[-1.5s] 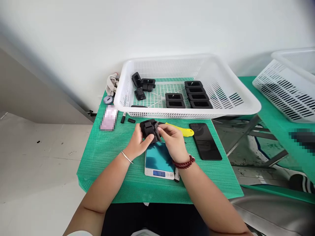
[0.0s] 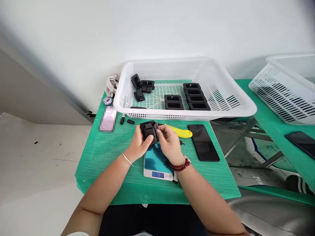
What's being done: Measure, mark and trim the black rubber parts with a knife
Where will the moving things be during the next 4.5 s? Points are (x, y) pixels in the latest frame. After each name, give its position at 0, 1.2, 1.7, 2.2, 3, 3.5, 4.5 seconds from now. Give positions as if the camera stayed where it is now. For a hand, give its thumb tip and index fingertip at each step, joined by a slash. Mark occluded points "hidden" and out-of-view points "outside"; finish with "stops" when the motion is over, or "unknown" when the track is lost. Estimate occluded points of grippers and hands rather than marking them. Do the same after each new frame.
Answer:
black rubber part: (149, 131) (147, 130) (150, 130) (154, 129) (146, 137) stops
small dark sandpaper piece: (157, 131) (159, 130) (159, 130) (164, 128) (155, 134) (153, 134) (153, 132)
left hand: (152, 135)/(148, 129) (146, 132)/(145, 127) (155, 137)/(148, 129) (152, 135)/(151, 116) (146, 131)/(148, 131) (143, 129)/(145, 132) (142, 129)/(146, 132)
right hand: (157, 129)/(156, 131) (160, 127)/(155, 129) (159, 129)/(156, 129) (166, 125)/(160, 125) (156, 135)/(155, 135) (155, 136)/(152, 133) (154, 134)/(152, 133)

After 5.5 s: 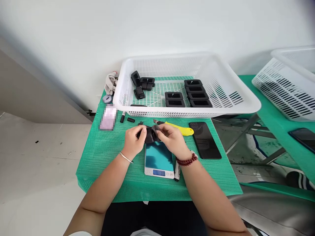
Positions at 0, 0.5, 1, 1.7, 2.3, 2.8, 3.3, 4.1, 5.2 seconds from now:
black rubber part: (147, 135) (146, 134) (140, 128) (143, 128) (146, 126) (147, 127) (148, 126) (145, 123) (146, 123)
white marker pen: (177, 170) (177, 170) (177, 170) (181, 172) hidden (175, 139) (177, 136) (175, 141) (172, 139)
left hand: (146, 128)/(149, 131) (146, 128)/(148, 130) (132, 120)/(137, 125) (144, 124)/(140, 124) (145, 126)/(142, 121) (148, 128)/(143, 123) (149, 129)/(143, 124) (145, 128)/(143, 121) (143, 126)/(143, 119)
right hand: (156, 131)/(156, 133) (156, 129)/(154, 131) (157, 127)/(155, 123) (175, 154)/(177, 151) (214, 153)/(221, 142) (165, 130)/(166, 131) (170, 130)/(170, 130) (169, 135)/(163, 128) (160, 133)/(162, 125)

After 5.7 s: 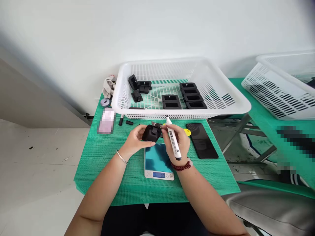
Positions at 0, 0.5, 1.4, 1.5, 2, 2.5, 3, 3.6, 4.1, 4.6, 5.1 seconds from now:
black rubber part: (152, 133) (146, 131) (146, 129) (147, 134) (145, 129) (145, 130) (144, 128) (174, 146) (190, 72) (167, 86) (166, 92)
white marker pen: (173, 139) (179, 145) (172, 138) (174, 137) (179, 145) (173, 146) (177, 157) (175, 162) stops
left hand: (156, 145)/(150, 130) (150, 137)/(143, 127) (144, 130)/(142, 124) (149, 134)/(144, 122) (145, 131)/(135, 125) (146, 132)/(137, 125) (144, 131)/(138, 122) (175, 154)/(181, 141) (184, 80)/(195, 63) (156, 96)/(160, 94) (158, 99)/(160, 98)
right hand: (164, 132)/(166, 124) (163, 137)/(159, 134) (160, 133)/(162, 130) (162, 132)/(166, 128) (168, 134)/(164, 130) (163, 134)/(161, 132) (176, 153)/(172, 143) (192, 150)/(180, 134) (202, 74)/(185, 66) (173, 93)/(168, 85) (170, 97)/(166, 89)

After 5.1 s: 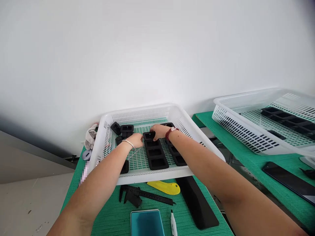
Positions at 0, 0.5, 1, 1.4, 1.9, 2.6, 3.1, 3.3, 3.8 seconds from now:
black rubber part: (124, 167) (124, 167) (122, 176) (119, 190) outside outside stops
left hand: (142, 147)/(144, 143) (125, 155)/(124, 149) unknown
right hand: (154, 141)/(150, 132) (134, 150)/(131, 151) unknown

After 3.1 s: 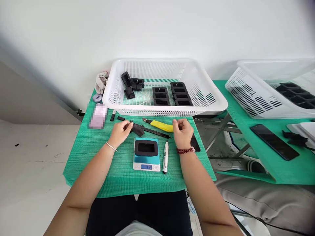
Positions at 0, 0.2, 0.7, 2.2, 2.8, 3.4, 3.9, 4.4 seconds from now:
black rubber part: (146, 147) (146, 147) (146, 147) (125, 122) (124, 127) (130, 127) (132, 131) (129, 127)
yellow utility knife: (160, 125) (160, 125) (160, 125) (159, 125) (161, 130) (160, 133) (162, 128) (158, 135)
left hand: (133, 124)/(131, 129) (133, 124)/(130, 129) (134, 126)/(132, 130) (125, 124)/(127, 115) (118, 115)/(123, 120) (128, 121)/(129, 119) (132, 125)/(132, 122) (127, 121)/(129, 120)
right hand: (174, 120)/(178, 128) (174, 120)/(177, 127) (172, 120)/(177, 128) (162, 128)/(161, 121) (158, 132)/(162, 129) (157, 135)/(161, 133) (160, 130)/(164, 127) (155, 135)/(160, 134)

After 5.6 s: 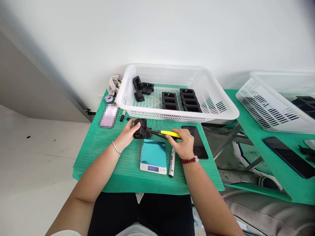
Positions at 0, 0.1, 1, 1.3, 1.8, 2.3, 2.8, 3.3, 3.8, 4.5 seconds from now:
black rubber part: (140, 128) (139, 127) (140, 128) (138, 127) (135, 124) (135, 125) (136, 125) (135, 124) (138, 126) (140, 129)
left hand: (141, 123)/(139, 121) (140, 121)/(138, 121) (140, 122)/(139, 121) (138, 121)/(138, 120) (134, 119)/(133, 118) (135, 120)/(134, 118) (135, 120)/(134, 118) (134, 119)/(134, 119) (137, 122)/(136, 118) (139, 124)/(141, 120)

